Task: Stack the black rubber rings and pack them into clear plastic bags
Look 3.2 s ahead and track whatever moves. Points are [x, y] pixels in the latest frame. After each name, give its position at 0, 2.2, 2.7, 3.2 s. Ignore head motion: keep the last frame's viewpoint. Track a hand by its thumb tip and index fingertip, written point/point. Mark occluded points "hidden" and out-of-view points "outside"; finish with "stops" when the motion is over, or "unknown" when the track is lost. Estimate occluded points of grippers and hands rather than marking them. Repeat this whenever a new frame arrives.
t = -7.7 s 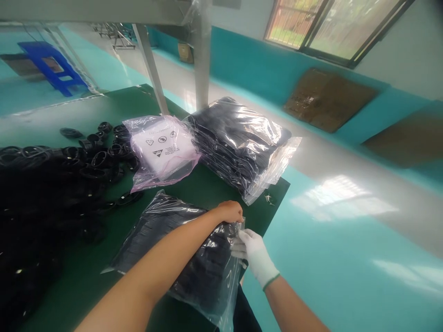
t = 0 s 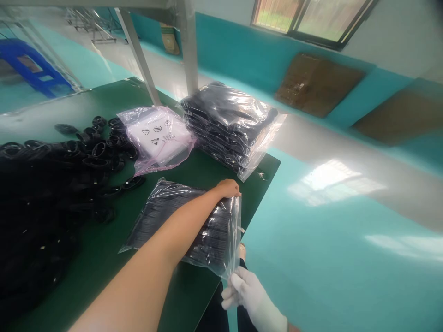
right hand: [231, 270]/[231, 283] [229, 225]/[235, 230] unknown

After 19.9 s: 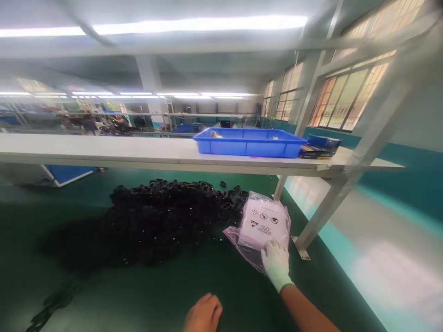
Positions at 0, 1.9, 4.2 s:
empty clear plastic bag: hidden [165, 326] outside
left hand: [216, 308]/[221, 317] outside [202, 285]/[201, 287]
right hand: [266, 249]/[266, 249] [250, 316]/[254, 303] outside/[236, 326]

